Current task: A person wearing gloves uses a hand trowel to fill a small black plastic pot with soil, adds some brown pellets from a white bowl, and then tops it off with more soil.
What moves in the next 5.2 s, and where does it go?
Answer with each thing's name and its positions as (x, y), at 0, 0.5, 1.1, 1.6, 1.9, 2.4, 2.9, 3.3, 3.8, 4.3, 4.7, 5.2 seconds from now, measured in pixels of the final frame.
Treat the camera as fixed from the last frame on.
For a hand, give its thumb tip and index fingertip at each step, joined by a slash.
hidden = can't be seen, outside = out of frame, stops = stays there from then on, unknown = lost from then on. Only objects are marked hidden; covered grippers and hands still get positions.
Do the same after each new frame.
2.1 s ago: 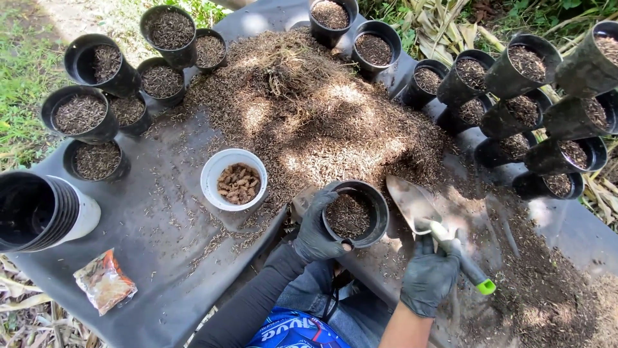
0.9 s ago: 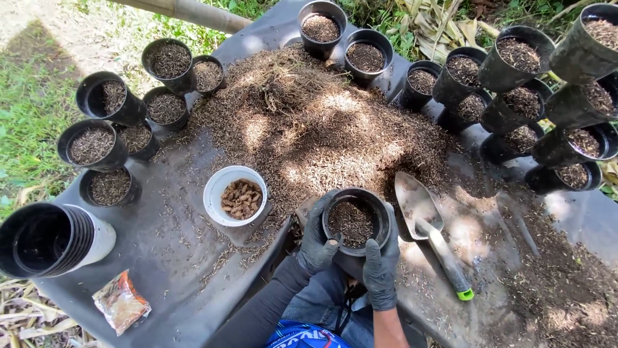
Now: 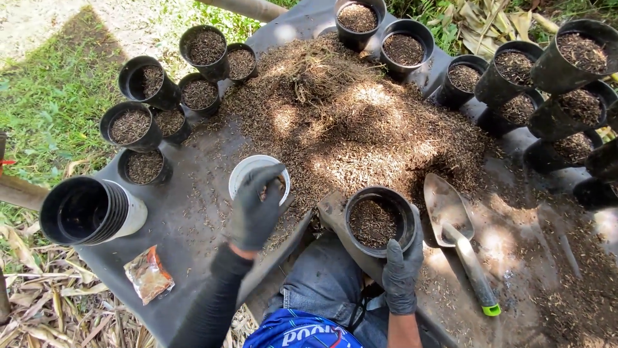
small brown pellet: hidden hidden hidden hidden hidden (256, 176) (258, 178) (259, 179) (258, 180) (256, 179) (272, 185) (295, 195)
left hand: (274, 182)/(280, 172) (271, 183)/(266, 180) (265, 181)/(265, 182) (262, 175)/(267, 164) (257, 177)/(264, 166) (263, 177)/(264, 156) (256, 170)/(267, 159) (258, 170)/(268, 160) (249, 166)/(265, 159) (260, 186)/(254, 149) (251, 183)/(248, 151) (298, 194)/(300, 190)

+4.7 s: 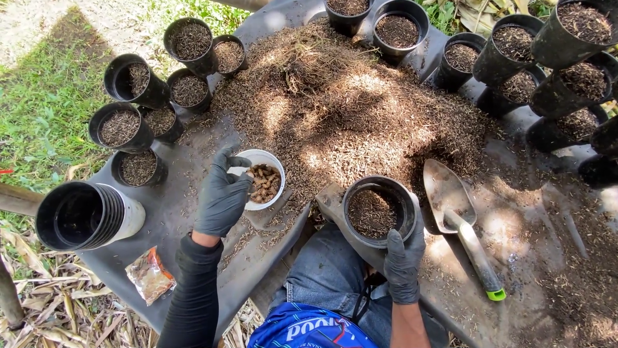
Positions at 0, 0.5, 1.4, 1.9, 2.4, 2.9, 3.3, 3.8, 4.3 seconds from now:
small brown pellet: (268, 181) (291, 190) (366, 196) (375, 213) (378, 212) (381, 211) (381, 211) hidden hidden
left hand: (246, 180)/(241, 147) (294, 189)/(296, 184) (368, 199)/(376, 190) (374, 211)/(378, 201) (371, 218)/(382, 210) (370, 207)/(388, 204) (340, 160)/(349, 152) (347, 172)/(355, 173) (345, 179)/(356, 172)
right hand: (393, 229)/(414, 201) (393, 229)/(415, 202) (393, 227)/(417, 197) (396, 229)/(419, 198) (395, 229)/(418, 198) (395, 228)/(418, 197) (421, 223)/(428, 215) (382, 208)/(379, 215) (372, 209)/(379, 216)

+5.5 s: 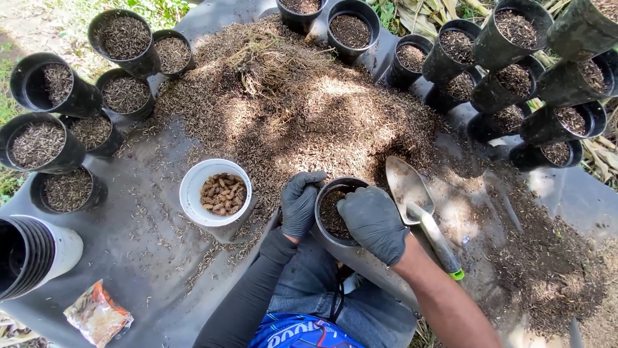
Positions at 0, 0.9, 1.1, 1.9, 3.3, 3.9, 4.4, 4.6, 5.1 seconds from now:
hand trowel with green-tipped handle: (422, 215) (422, 215) (422, 215) (422, 215) (485, 193) (416, 200) (441, 224) (437, 206) (430, 200)
right hand: (346, 209)/(350, 215) (345, 207)/(350, 213) (346, 208)/(350, 214) (347, 208)/(349, 214) (499, 205)/(501, 210) (426, 222)/(432, 207) (488, 242)/(487, 232) (520, 234)/(496, 223) (441, 196)/(437, 187)

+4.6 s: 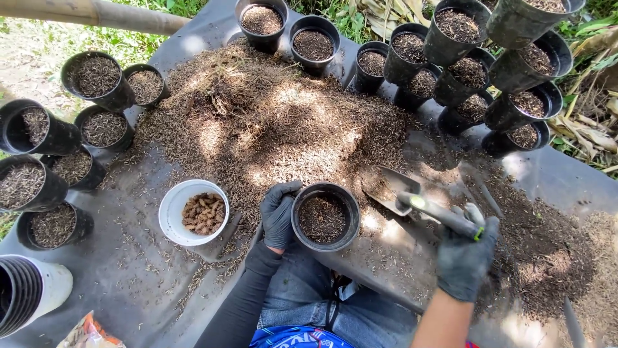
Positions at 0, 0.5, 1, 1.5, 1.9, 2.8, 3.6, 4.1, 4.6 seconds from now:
hand trowel with green-tipped handle: (413, 201) (407, 196) (423, 204) (396, 209) (394, 208) (426, 216) (425, 224) (453, 224) (410, 205)
right hand: (493, 220)/(470, 211) (416, 191)/(411, 183) (439, 194)/(432, 188) (395, 199)/(397, 191) (394, 198)/(395, 190) (429, 204)/(423, 200) (419, 211)/(409, 216) (448, 210)/(454, 194) (413, 184)/(418, 186)

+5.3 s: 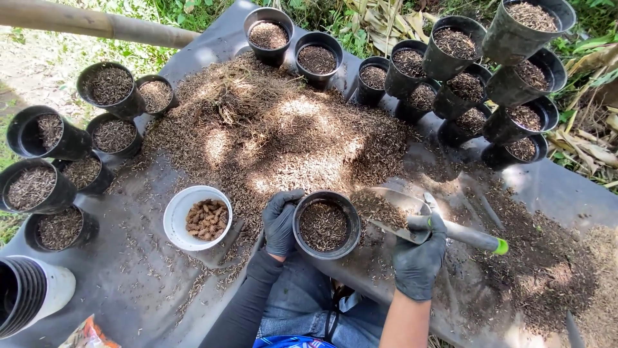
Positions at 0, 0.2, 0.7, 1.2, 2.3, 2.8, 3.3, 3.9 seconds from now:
hand trowel with green-tipped handle: (422, 221) (421, 225) (424, 233) (423, 233) (414, 243) (452, 226) (410, 214) (424, 225)
right hand: (428, 217)/(423, 211) (432, 220)/(426, 208) (423, 222)/(424, 208) (419, 224)/(420, 213) (403, 228)/(413, 213) (442, 213)/(457, 203) (400, 208)/(408, 202) (430, 218)/(429, 209)

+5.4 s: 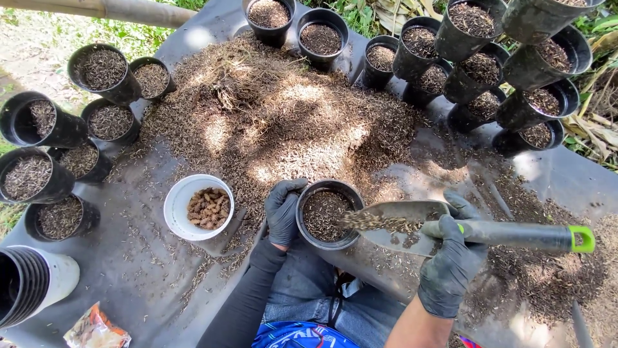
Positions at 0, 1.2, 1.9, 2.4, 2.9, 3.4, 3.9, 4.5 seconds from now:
hand trowel with green-tipped handle: (447, 230) (417, 233) (415, 195) (426, 201) (413, 210) (423, 211) (445, 224) (419, 222)
right hand: (441, 220)/(431, 228) (400, 219)/(416, 200) (409, 184)/(421, 177) (437, 192)/(434, 183) (413, 203)/(418, 197) (420, 199)/(429, 185) (443, 214)/(447, 209) (407, 208)/(409, 204)

